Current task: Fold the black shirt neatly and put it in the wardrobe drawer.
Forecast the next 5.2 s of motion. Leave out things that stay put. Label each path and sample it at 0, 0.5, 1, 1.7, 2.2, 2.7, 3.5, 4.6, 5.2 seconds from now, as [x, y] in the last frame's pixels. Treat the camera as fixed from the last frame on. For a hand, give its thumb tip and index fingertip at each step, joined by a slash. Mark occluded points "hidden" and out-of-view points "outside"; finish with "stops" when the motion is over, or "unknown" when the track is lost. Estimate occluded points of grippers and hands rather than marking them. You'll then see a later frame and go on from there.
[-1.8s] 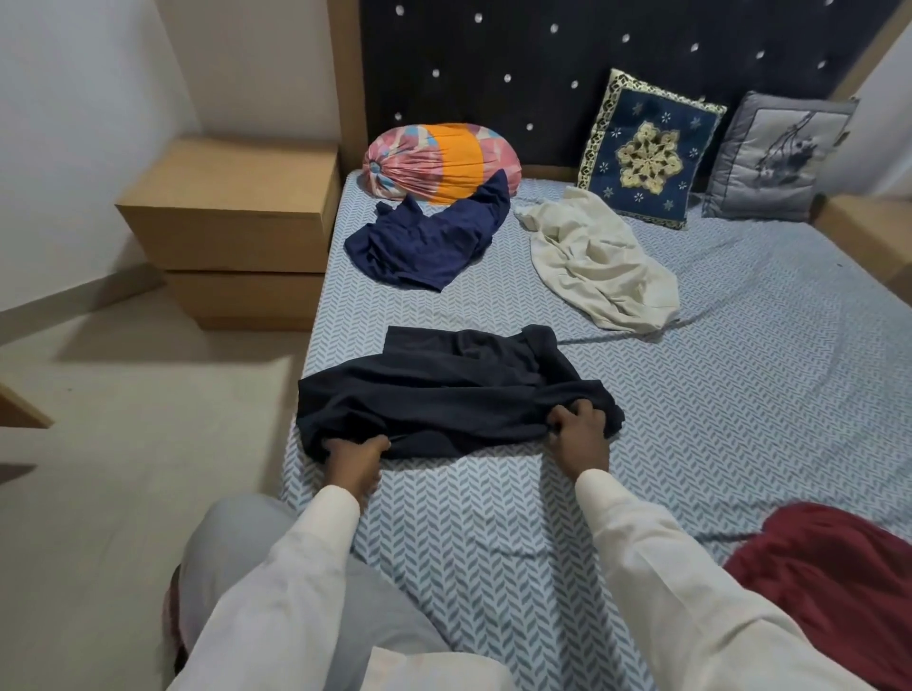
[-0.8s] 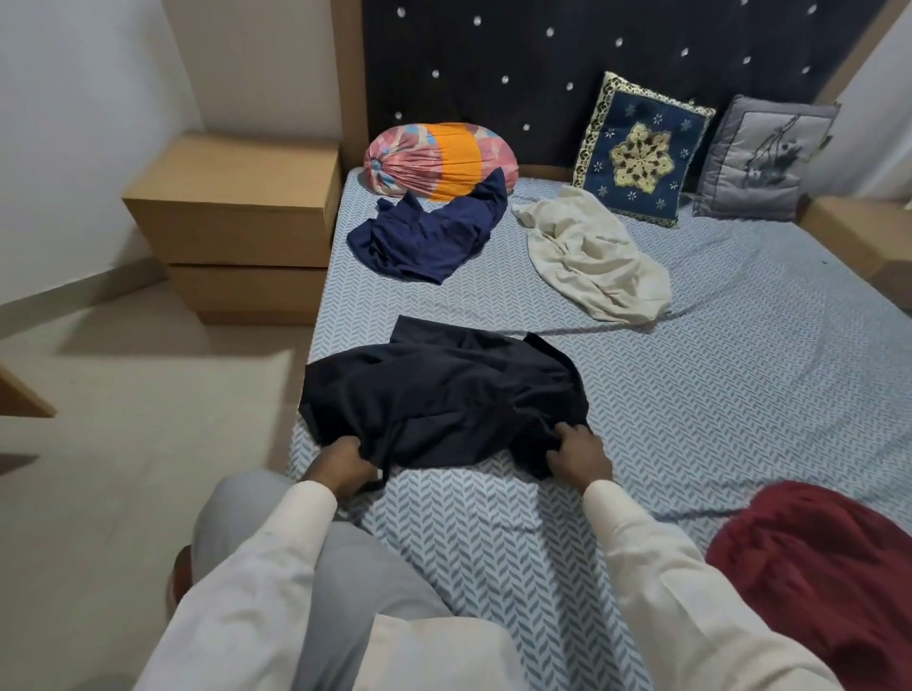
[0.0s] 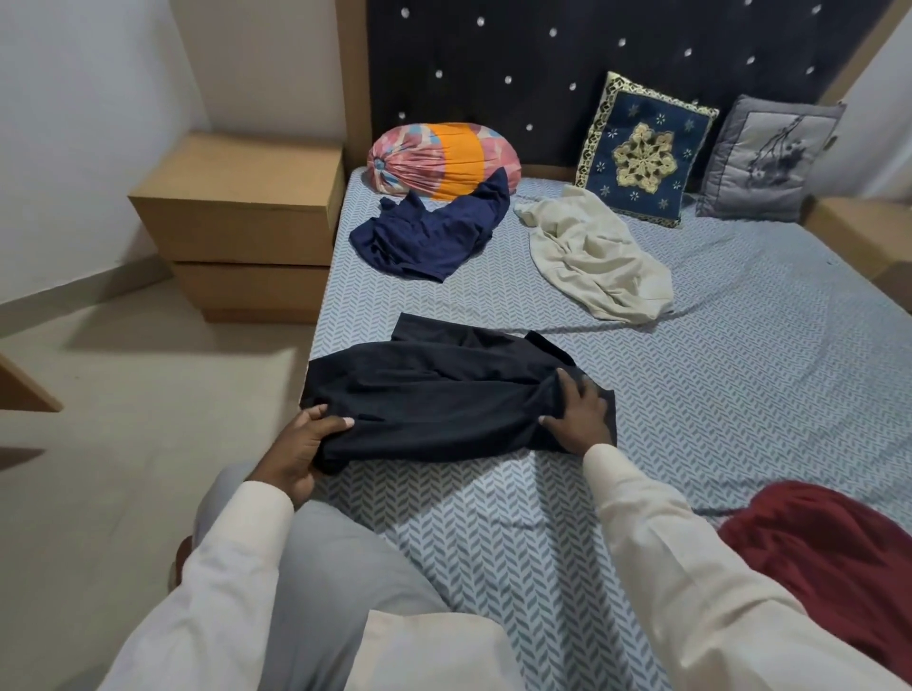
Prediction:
black polo shirt: [456, 399] [451, 393] [454, 405] [454, 409] [446, 411] [445, 406] [454, 404] [493, 257] [488, 366]
left hand: [354, 422]/[349, 406] [348, 422]/[345, 394] [345, 431]/[345, 416] [318, 422]/[325, 404] [297, 415]/[307, 404] [293, 415]/[304, 409] [321, 434]/[308, 430] [320, 315]/[333, 303] [334, 459]/[342, 447]
right hand: [540, 422]/[560, 376] [588, 391]/[595, 391] [611, 457]/[601, 439] [573, 471]/[571, 464] [592, 427]/[587, 421] [527, 444]/[528, 436] [546, 471]/[565, 456] [609, 306]/[604, 280] [656, 436]/[629, 425]

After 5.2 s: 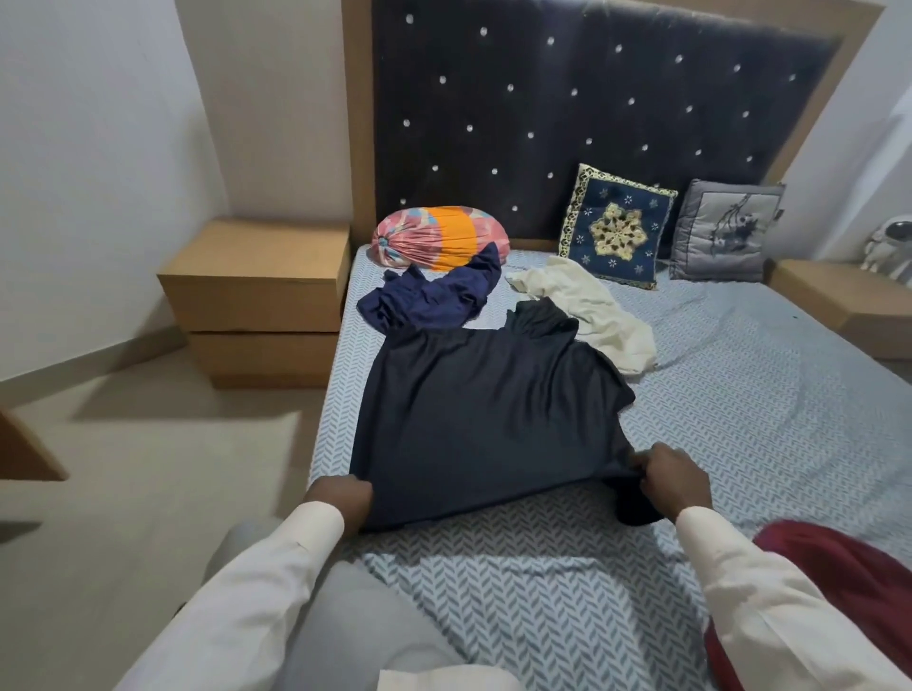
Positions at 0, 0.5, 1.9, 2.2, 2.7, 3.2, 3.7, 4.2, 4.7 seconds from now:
black polo shirt: [492, 416] [486, 468] [498, 464] [496, 468] [499, 471] [496, 455] [464, 440] stops
left hand: [349, 510]/[355, 499] [348, 581]/[346, 557] [479, 495]/[459, 453] [495, 491]/[479, 424] [493, 492]/[478, 423] [449, 404]/[437, 386] [400, 363]/[396, 351] [379, 340]/[381, 343] [363, 329]/[362, 330]
right hand: [652, 478]/[626, 469] [640, 631]/[647, 623] [706, 502]/[708, 513] [653, 438]/[652, 445] [658, 437]/[663, 443] [549, 399]/[556, 390] [510, 353]/[504, 349] [510, 351]/[508, 342] [511, 344]/[516, 341]

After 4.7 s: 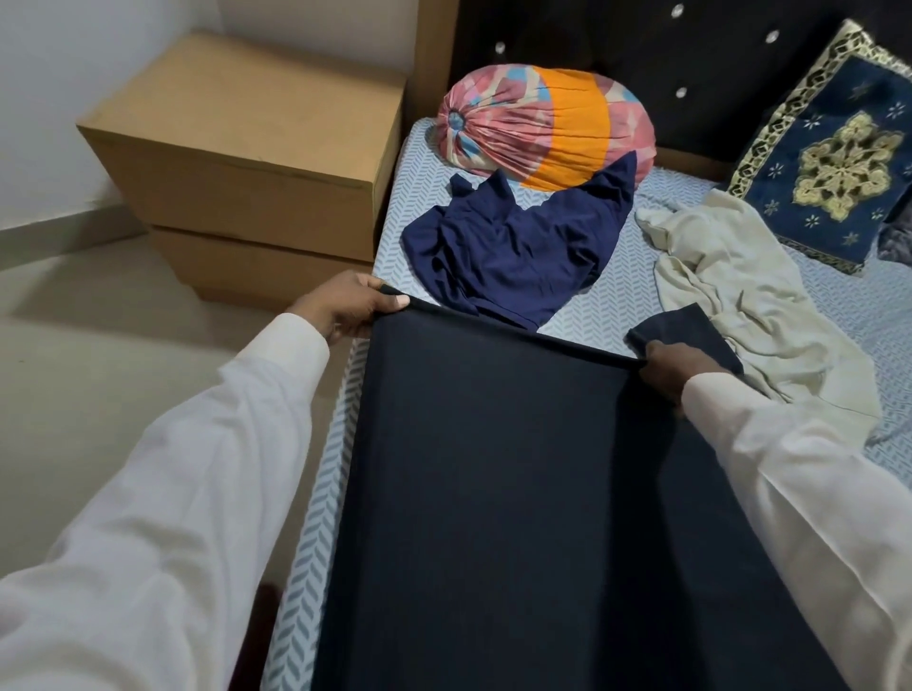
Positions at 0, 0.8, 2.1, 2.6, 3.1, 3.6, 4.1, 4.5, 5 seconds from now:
black polo shirt: [542, 527] [573, 536] [581, 574] [574, 567] [607, 582] [614, 609] outside outside outside
left hand: [408, 307]/[407, 307] [585, 456]/[569, 395] [623, 511]/[589, 451] [642, 582]/[612, 503] outside/[632, 673] outside outside outside outside
right hand: [651, 366]/[655, 355] [714, 412]/[727, 371] [869, 560]/[867, 582] outside/[911, 597] outside outside outside outside outside

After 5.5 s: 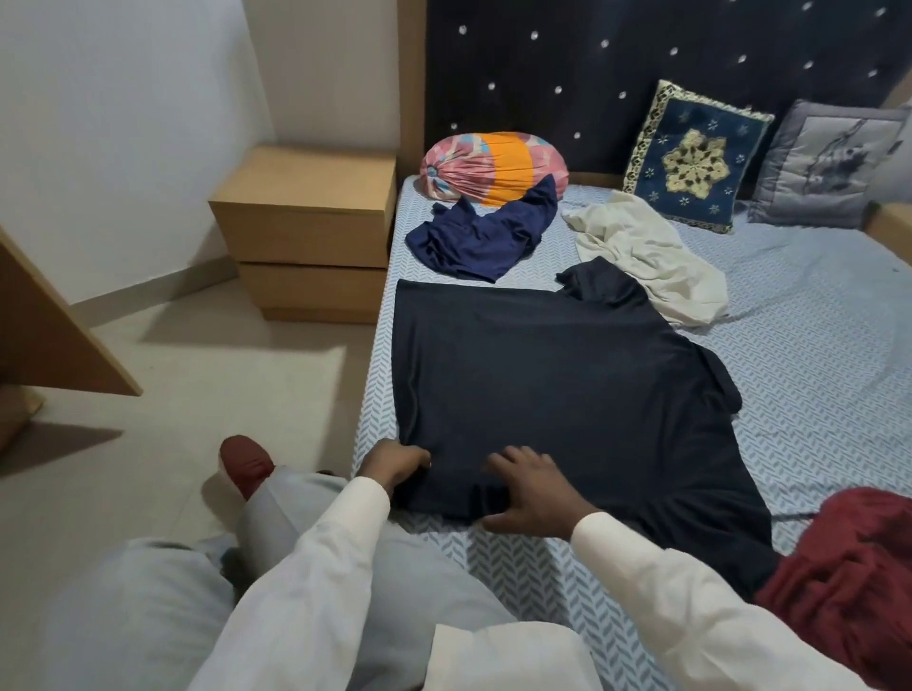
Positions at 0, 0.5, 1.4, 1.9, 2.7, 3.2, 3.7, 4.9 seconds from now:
black polo shirt: [567, 402] [564, 396] [545, 375] [549, 383] [556, 397] [562, 398] [563, 387] [550, 355]
left hand: [432, 464]/[417, 463] [395, 462]/[389, 472] [416, 344]/[405, 349] unknown
right hand: [484, 523]/[488, 473] [394, 510]/[388, 499] [403, 481]/[369, 478] unknown

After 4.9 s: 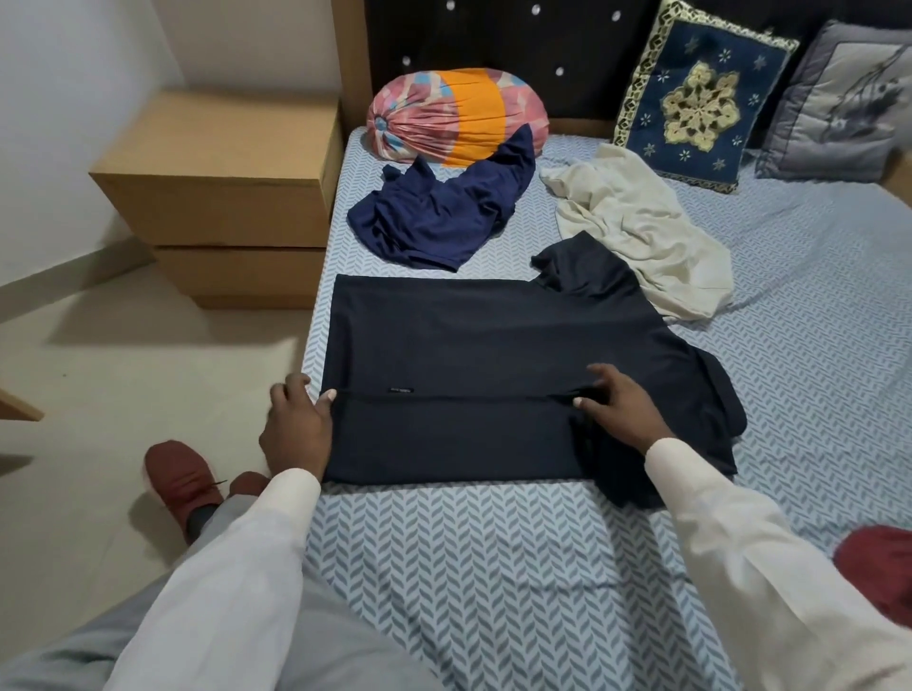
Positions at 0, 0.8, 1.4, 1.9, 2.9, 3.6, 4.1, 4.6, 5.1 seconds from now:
black polo shirt: [520, 382] [522, 386] [514, 383] [509, 377] [493, 389] [512, 394] [513, 392] [505, 397] [505, 406]
left hand: [326, 394]/[307, 389] [522, 491]/[495, 426] [492, 458]/[472, 419] [409, 432]/[385, 407] [354, 273]/[360, 268] [328, 367]/[346, 358] [441, 374]/[440, 336] [488, 400]/[465, 357] [490, 400]/[465, 356]
right hand: [576, 402]/[587, 374] [723, 348]/[731, 335] [677, 407]/[677, 393] [558, 373]/[553, 354] [550, 289]/[556, 282] [579, 364]/[579, 354] [526, 361]/[539, 341] [662, 341]/[689, 341] [645, 324]/[679, 327]

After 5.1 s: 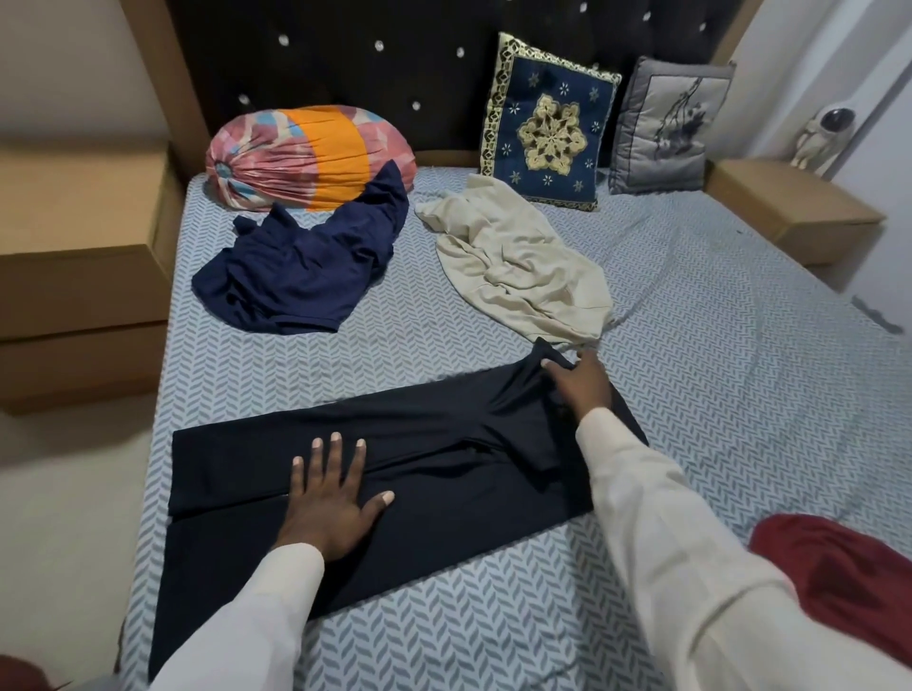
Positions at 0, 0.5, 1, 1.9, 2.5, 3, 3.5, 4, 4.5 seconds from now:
black polo shirt: [413, 477] [408, 478] [412, 479] [408, 479] [408, 479] [429, 480] [436, 465] [465, 461] [477, 450]
left hand: [390, 490]/[357, 435] [390, 487]/[357, 435] [390, 489]/[357, 436] [319, 468]/[289, 440] [241, 530]/[195, 509] [192, 610]/[169, 619] [185, 610]/[173, 595] [253, 579]/[252, 550] [288, 576]/[259, 529]
right hand: [540, 361]/[571, 356] [581, 358]/[571, 359] [562, 365]/[563, 365] [525, 380]/[545, 364] [553, 480]/[559, 453] [403, 460]/[406, 428] [128, 524]/[181, 464] [250, 457]/[249, 450] [287, 450]/[294, 417]

